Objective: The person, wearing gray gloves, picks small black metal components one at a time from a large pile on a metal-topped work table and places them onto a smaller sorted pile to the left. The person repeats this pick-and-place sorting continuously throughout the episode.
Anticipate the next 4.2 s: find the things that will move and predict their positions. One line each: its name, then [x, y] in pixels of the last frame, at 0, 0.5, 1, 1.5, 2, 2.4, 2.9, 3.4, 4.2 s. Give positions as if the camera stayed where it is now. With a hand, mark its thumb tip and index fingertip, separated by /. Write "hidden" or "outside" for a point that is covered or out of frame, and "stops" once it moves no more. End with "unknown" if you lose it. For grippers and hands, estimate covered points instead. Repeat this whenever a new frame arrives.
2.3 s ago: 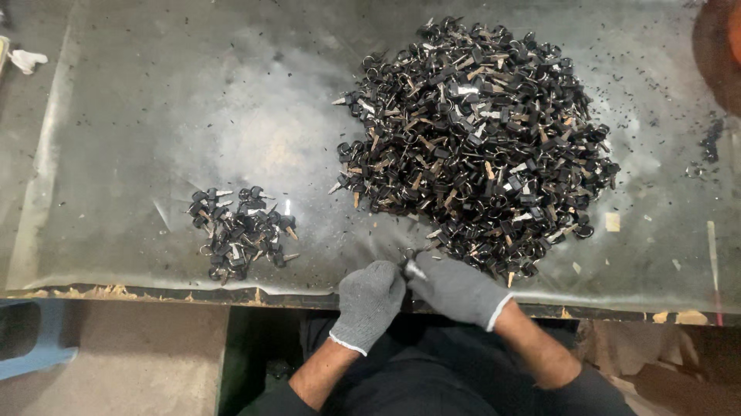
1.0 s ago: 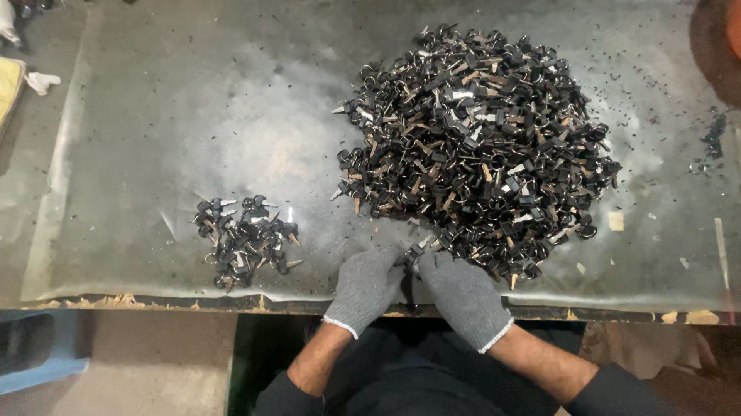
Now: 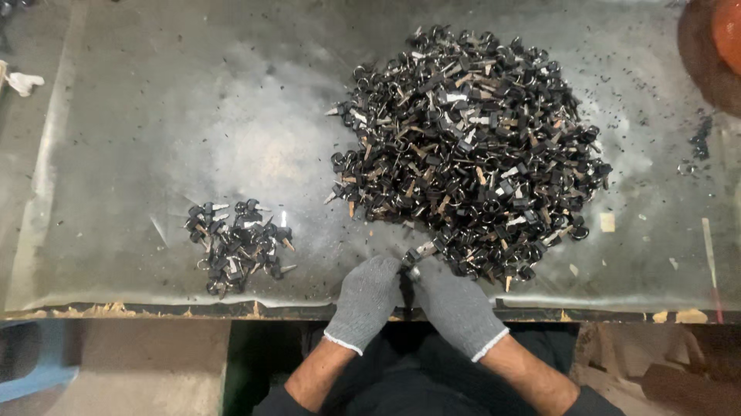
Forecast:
small silver metal tool: [415, 273] [418, 268] [416, 267] [411, 273] [407, 280] [425, 255] [408, 278] [410, 274] [426, 267]
black-headed keys on a ring: [413, 257] [412, 257] [409, 256] [410, 258] [406, 255] [404, 257] [398, 263] [396, 263] [290, 221]
left hand: [393, 280]/[396, 269] [396, 283]/[398, 270] [392, 284]/[397, 271] [396, 280]/[395, 271] [391, 281]/[393, 257] [393, 280]/[389, 260] [392, 286]/[388, 288] [380, 277]/[376, 278] [403, 265]/[404, 253]
right hand: [418, 287]/[426, 275] [422, 281]/[430, 274] [416, 281]/[423, 267] [419, 279]/[424, 270] [415, 296]/[423, 275] [420, 269]/[430, 257] [417, 286]/[419, 258] [414, 291]/[414, 262] [427, 285]/[439, 279]

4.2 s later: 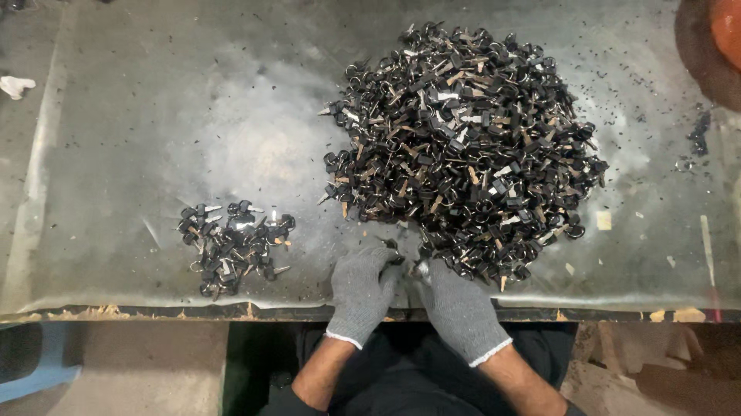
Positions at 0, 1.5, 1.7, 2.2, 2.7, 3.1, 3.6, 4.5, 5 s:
small silver metal tool: [421, 267] [399, 273] [409, 262] [399, 278] [418, 268] [407, 271] [404, 269] [413, 253] [405, 271]
left hand: [398, 265]/[399, 253] [387, 282]/[395, 261] [384, 279]/[381, 254] [389, 284]/[382, 287] [399, 269]/[399, 256] [391, 273]/[385, 265] [389, 272]/[386, 264] [389, 272]/[389, 259] [387, 278]/[389, 266]
right hand: [422, 285]/[435, 279] [408, 280]/[412, 270] [406, 277]/[414, 264] [407, 291]/[416, 280] [418, 280]/[432, 273] [405, 283]/[408, 266] [401, 285]/[409, 273] [411, 269]/[421, 262] [418, 273]/[420, 240]

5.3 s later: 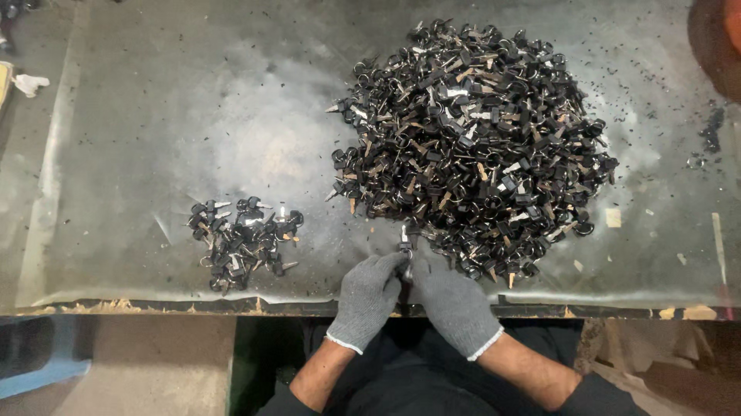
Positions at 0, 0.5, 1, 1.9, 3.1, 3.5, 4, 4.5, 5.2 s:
small silver metal tool: [409, 272] [416, 271] [418, 277] [421, 276] hidden hidden [423, 247] [415, 258] [406, 273]
black-headed keys on a ring: [405, 246] [406, 253] [400, 270] [289, 209] stops
left hand: [393, 277]/[398, 251] [398, 279]/[395, 270] [387, 279]/[382, 277] [400, 267]/[386, 236] [393, 267]/[395, 259] [395, 267]/[396, 260] [393, 266]/[393, 252] stops
right hand: [429, 282]/[423, 243] [420, 280]/[423, 237] [414, 290]/[415, 264] [420, 288]/[423, 255] [418, 275]/[414, 260] [432, 272]/[434, 257] [425, 267]/[436, 257] [413, 274]/[424, 266] [425, 276]/[419, 251]

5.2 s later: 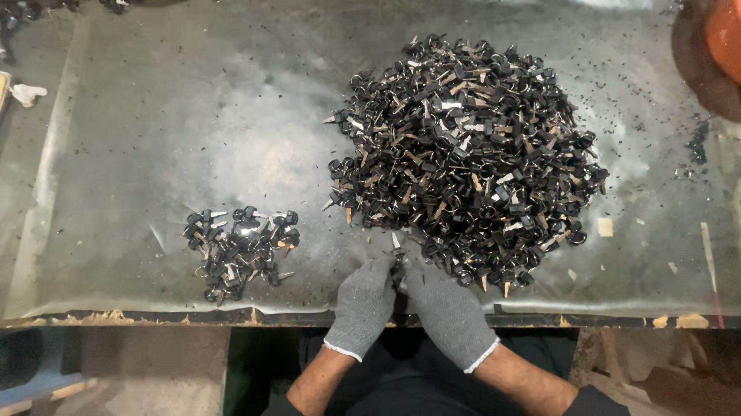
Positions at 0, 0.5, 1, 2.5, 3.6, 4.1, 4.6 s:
small silver metal tool: [403, 283] [404, 280] [414, 282] [410, 274] [407, 274] [409, 283] [423, 286]
black-headed keys on a ring: [398, 258] [401, 258] [408, 272] [399, 266] [403, 265] hidden hidden
small pile of black-headed keys: [239, 252] [239, 252] [239, 252] [239, 252] [239, 252] [236, 250] [194, 238]
left hand: [387, 280]/[391, 262] [387, 284]/[395, 266] [391, 284]/[386, 278] [387, 282]/[392, 266] [391, 282]/[395, 270] [306, 243]/[293, 216] [396, 254]/[391, 239]
right hand: [422, 286]/[416, 261] [399, 293]/[403, 286] [422, 297]/[425, 279] [410, 289]/[415, 275] [416, 284]/[420, 275] [409, 297]/[420, 287] [421, 303]/[428, 268]

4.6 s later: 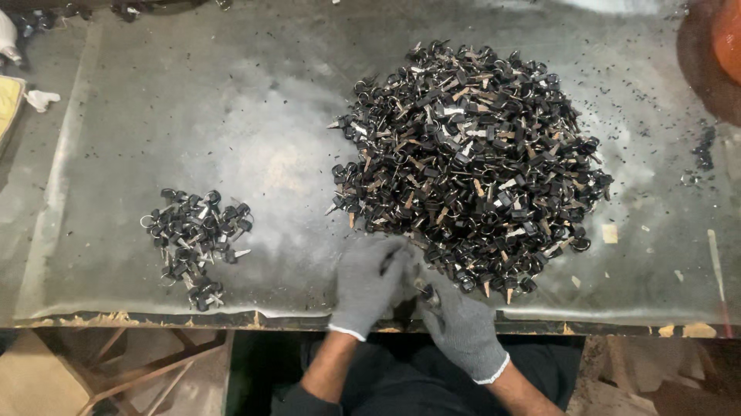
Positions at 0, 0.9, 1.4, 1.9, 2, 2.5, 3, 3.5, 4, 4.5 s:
small silver metal tool: [426, 291] [435, 305] [418, 273] [422, 274] [420, 273] [417, 271] [417, 277] [415, 281] [412, 286] [414, 273]
black-headed keys on a ring: hidden [422, 297] [411, 273] [412, 267] [418, 262] [414, 264] [405, 257] [407, 263] [405, 265] [410, 258]
left hand: [399, 259]/[394, 244] [409, 316]/[412, 292] [401, 292]/[410, 278] [400, 278]/[401, 265] [398, 274]/[402, 266] [400, 276]/[397, 272] [400, 278]/[395, 275] [393, 282]/[395, 278] stops
right hand: [424, 309]/[432, 274] [426, 312]/[418, 288] [430, 284]/[429, 265] [418, 284]/[424, 266] [417, 289]/[425, 278] [433, 287]/[432, 265] [436, 290]/[428, 259] [430, 287]/[428, 259] [424, 303]/[423, 255] [421, 295]/[427, 285]

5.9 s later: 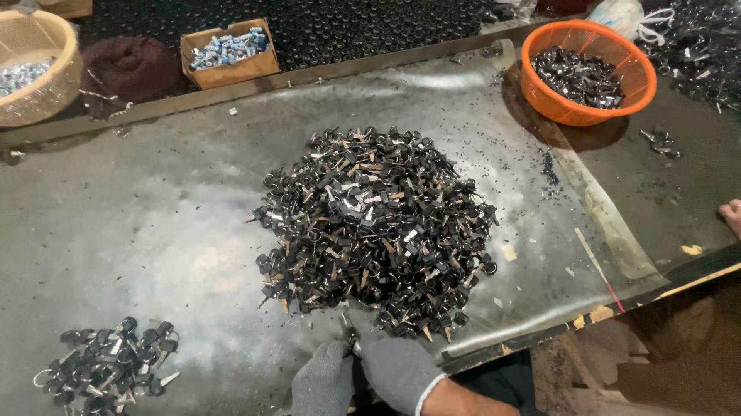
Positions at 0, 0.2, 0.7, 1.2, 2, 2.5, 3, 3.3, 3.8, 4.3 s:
small silver metal tool: [357, 348] [361, 345] [352, 352] [355, 339] [359, 349] [365, 343] [356, 346] [369, 343] [366, 359] [377, 338]
black-headed keys on a ring: [350, 333] [346, 333] [347, 327] [346, 329] [355, 342] [352, 331] [351, 331] [351, 331] [342, 347] [363, 330]
left hand: [347, 359]/[344, 345] [348, 361]/[345, 346] [343, 368]/[344, 337] [341, 365]/[333, 338] [349, 365]/[342, 372] [344, 357]/[337, 357] [339, 357]/[337, 350] [339, 360]/[335, 348] [337, 360]/[331, 346] [357, 341]/[345, 319]
right hand: [378, 356]/[368, 307] [362, 364]/[357, 321] [372, 363]/[365, 335] [356, 358]/[360, 344] [374, 354]/[374, 344] [369, 357]/[376, 341] [366, 358]/[369, 343] [371, 362]/[367, 319] [374, 373]/[372, 337] [376, 355]/[390, 343]

